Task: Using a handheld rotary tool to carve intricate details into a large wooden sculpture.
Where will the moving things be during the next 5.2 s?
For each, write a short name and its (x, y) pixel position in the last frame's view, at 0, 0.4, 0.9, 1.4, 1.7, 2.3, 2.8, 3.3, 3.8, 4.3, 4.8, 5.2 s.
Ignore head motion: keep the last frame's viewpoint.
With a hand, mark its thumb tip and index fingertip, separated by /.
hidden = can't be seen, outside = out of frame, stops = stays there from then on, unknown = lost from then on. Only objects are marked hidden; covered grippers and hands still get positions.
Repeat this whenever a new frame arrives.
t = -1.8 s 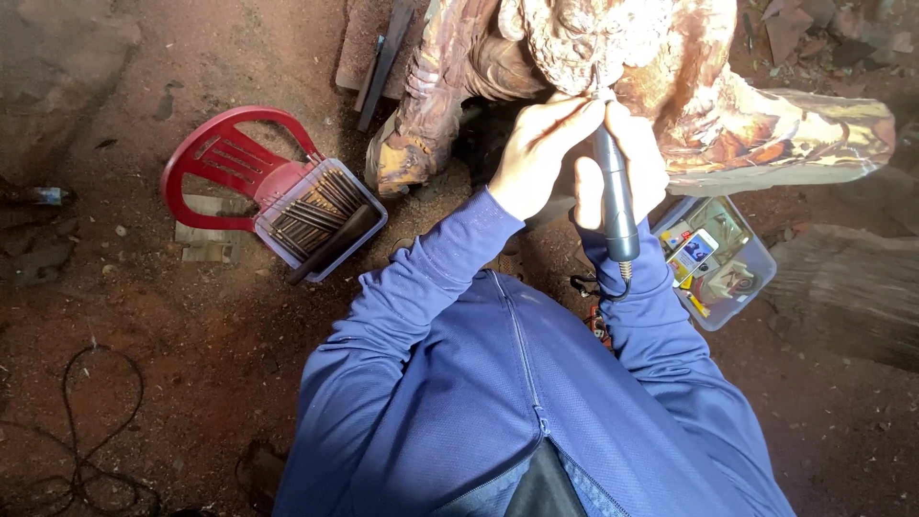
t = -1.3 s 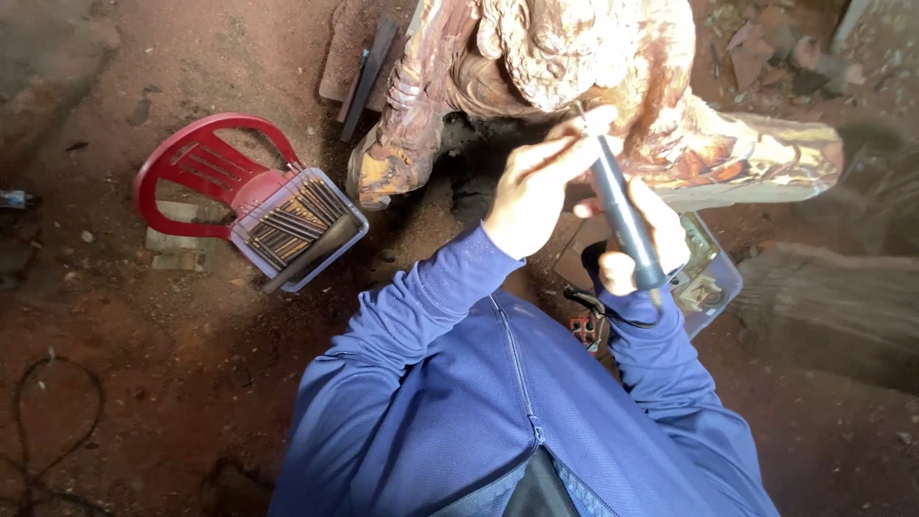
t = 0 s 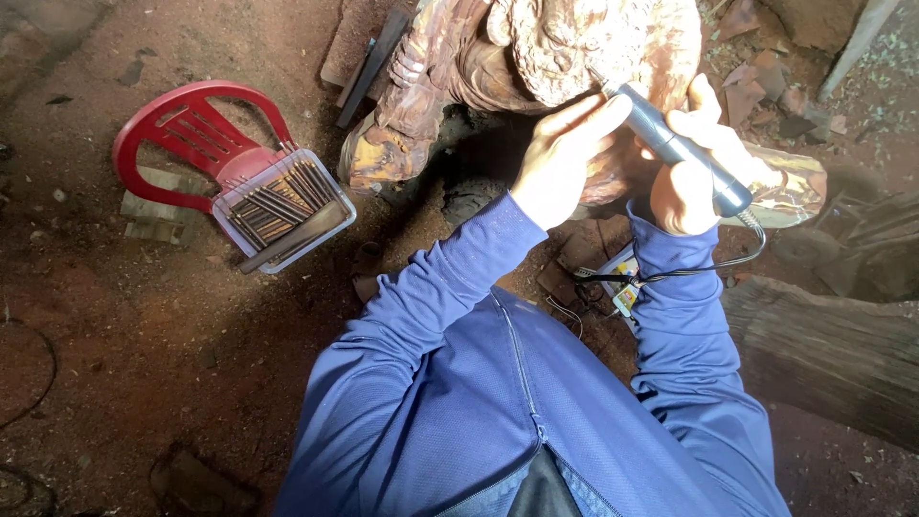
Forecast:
dark handheld rotary carving tool: (675, 148) (676, 147) (677, 147) (686, 148) (702, 128) (698, 128) (703, 128) (708, 122) (593, 205) (587, 165) (582, 154) (579, 155)
left hand: (622, 108)/(632, 95) (625, 106)/(633, 97) (625, 111)/(636, 99) (626, 112)/(632, 107) (630, 107)/(637, 87) (630, 99)/(640, 83) (632, 102)/(641, 83) (637, 100)/(645, 82) (619, 139)/(621, 139) (605, 121)/(611, 132) (587, 118)/(608, 104) (585, 118)/(606, 110)
right hand: (686, 139)/(679, 123) (689, 147)/(684, 129) (696, 157)/(694, 141) (713, 160)/(712, 144) (717, 138)/(719, 109) (707, 138)/(707, 114) (718, 138)/(729, 112) (716, 135)/(711, 105) (577, 243)/(608, 192) (577, 187)/(606, 140) (575, 179)/(604, 135) (573, 180)/(603, 135)

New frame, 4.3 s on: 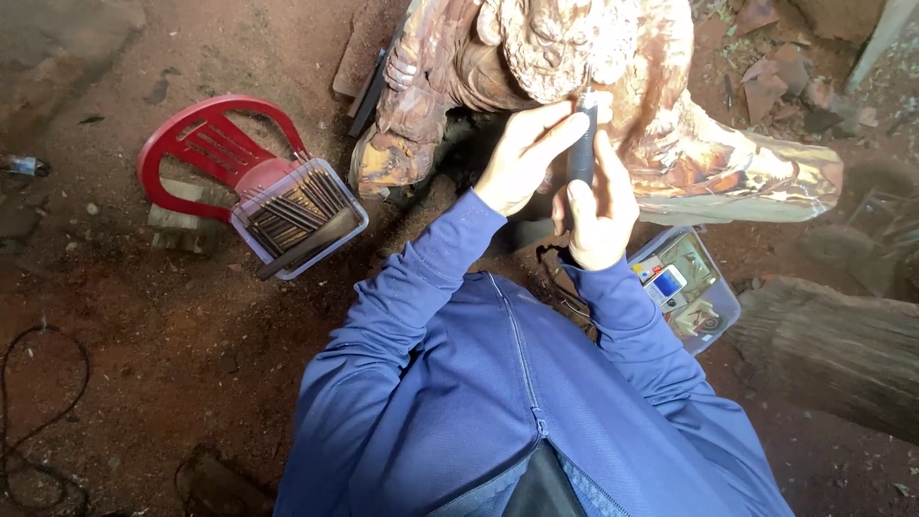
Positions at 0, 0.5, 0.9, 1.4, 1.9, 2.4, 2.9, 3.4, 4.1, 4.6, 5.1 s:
dark handheld rotary carving tool: (582, 161) (578, 151) (575, 152) (575, 151) (582, 160) (589, 166) (600, 165) (605, 156) (604, 145) stops
left hand: (595, 114)/(602, 126) (580, 114)/(602, 99) (578, 114)/(600, 105) (576, 113)/(602, 105) (586, 115)/(606, 110) (584, 118)/(590, 121) (596, 114)/(609, 109) (604, 103)/(621, 97) (599, 102)/(618, 101) (602, 102)/(619, 99) (606, 104)/(626, 101)
right hand: (575, 185)/(602, 136) (572, 177)/(600, 130) (570, 177)/(599, 131) (570, 178)/(600, 129) (575, 188)/(606, 137) (577, 193)/(610, 139) (597, 192)/(608, 135) (603, 188)/(620, 133) (595, 189)/(621, 132) (590, 190)/(620, 133) (587, 190)/(616, 136)

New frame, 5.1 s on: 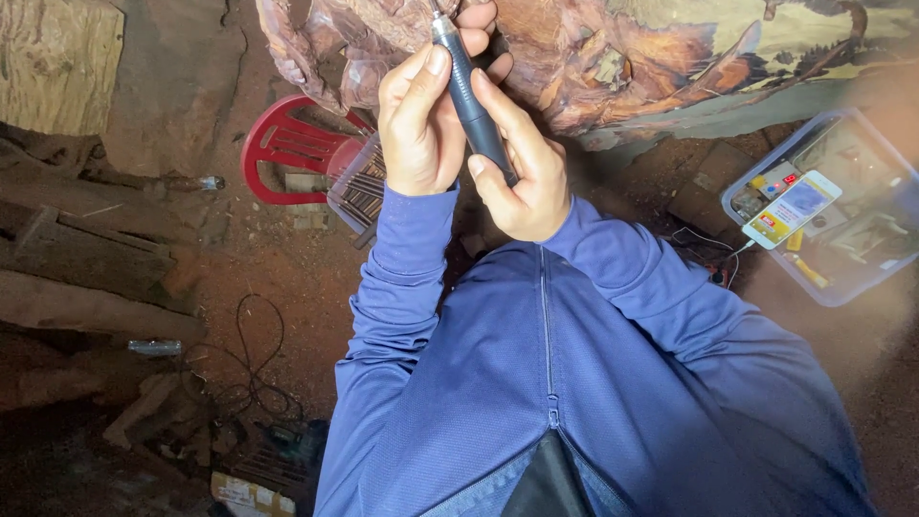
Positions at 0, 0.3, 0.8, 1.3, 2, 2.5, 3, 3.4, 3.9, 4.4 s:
dark handheld rotary carving tool: (468, 102) (472, 101) (472, 103) (473, 103) (472, 102) (471, 104) (470, 107) (471, 110) (465, 127) (394, 155)
left hand: (440, 55)/(478, 37) (443, 54)/(479, 36) (445, 54)/(482, 40) (443, 57)/(481, 41) (442, 51)/(479, 36) (440, 52)/(474, 39) (444, 59)/(478, 44) (444, 58)/(479, 44) (440, 72)/(424, 72) (363, 112)/(409, 105)
right hand: (478, 154)/(485, 82) (479, 154)/(487, 80) (481, 158)/(487, 80) (481, 158)/(487, 80) (478, 155)/(486, 77) (476, 154)/(484, 79) (475, 157)/(486, 85) (477, 158)/(487, 85) (461, 154)/(483, 83) (400, 202)/(418, 137)

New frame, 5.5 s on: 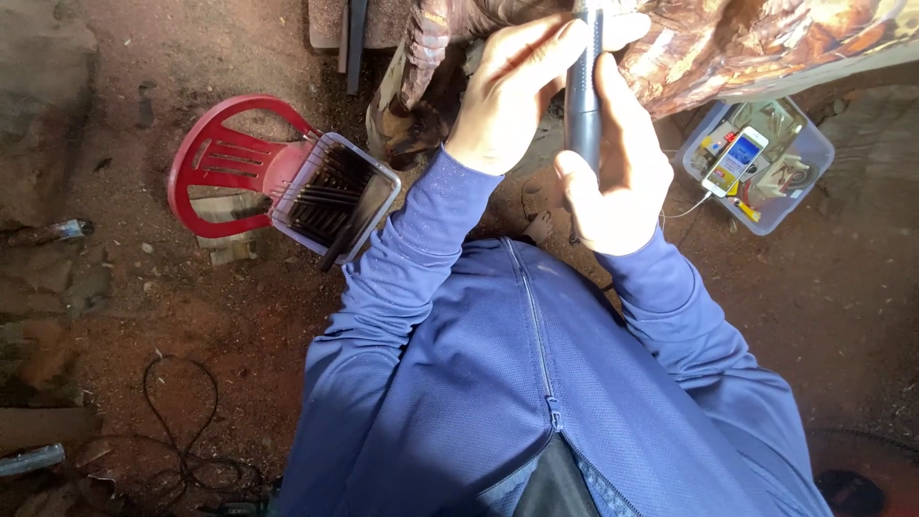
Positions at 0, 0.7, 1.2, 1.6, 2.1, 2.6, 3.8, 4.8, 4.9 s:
dark handheld rotary carving tool: (583, 98) (582, 99) (582, 105) (581, 105) (579, 107) (572, 111) (576, 115) (620, 110) (622, 119)
left hand: (582, 36)/(623, 18) (585, 34)/(619, 22) (580, 43)/(609, 26) (577, 43)/(607, 44) (579, 41)/(620, 23) (573, 44)/(606, 35) (584, 51)/(618, 27) (609, 55)/(619, 34) (614, 60)/(668, 30)
right hand: (561, 153)/(612, 75) (564, 153)/(614, 74) (562, 158)/(615, 79) (563, 160)/(613, 78) (563, 161)/(609, 79) (556, 166)/(609, 84) (557, 167)/(613, 95) (599, 176)/(645, 92) (601, 184)/(635, 100)

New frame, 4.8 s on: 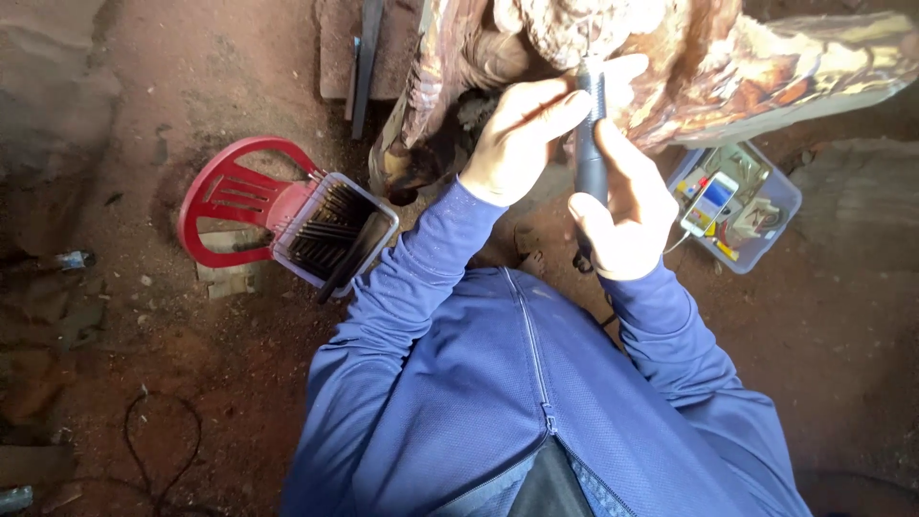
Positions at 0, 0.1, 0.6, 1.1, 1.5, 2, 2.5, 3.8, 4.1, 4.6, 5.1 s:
dark handheld rotary carving tool: (590, 146) (590, 152) (655, 175) (652, 147) (622, 121) (621, 123) (623, 127) (622, 127) (619, 119) (620, 123) (634, 121)
left hand: (579, 104)/(587, 88) (580, 106)/(621, 84) (662, 134)/(657, 151) (649, 111)/(675, 76) (598, 69)/(619, 57) (612, 73)/(598, 54) (614, 83)/(639, 55) (657, 64)/(633, 45) (632, 71)/(605, 50) (645, 78)/(660, 83) (661, 77)/(676, 103)
right hand: (574, 199)/(608, 132) (575, 206)/(600, 138) (682, 233)/(650, 166) (650, 187)/(669, 122) (631, 169)/(640, 100) (628, 166)/(644, 104) (624, 169)/(638, 107) (612, 156)/(633, 103) (616, 154)/(640, 97) (608, 150)/(631, 98) (620, 150)/(649, 96)

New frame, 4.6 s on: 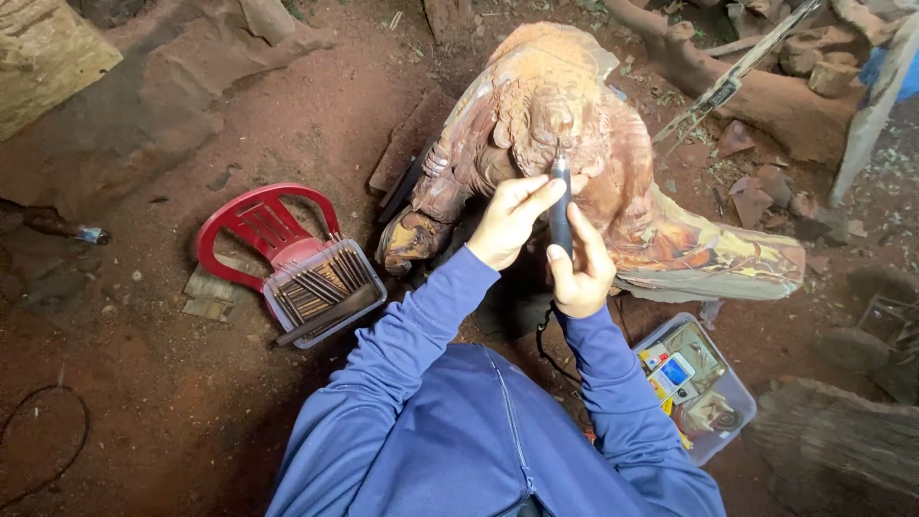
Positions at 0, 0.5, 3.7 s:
dark handheld rotary carving tool: (560, 215) (567, 212) (584, 240)
left hand: (573, 180)/(584, 187) (580, 177)/(589, 198) (521, 224)/(531, 215)

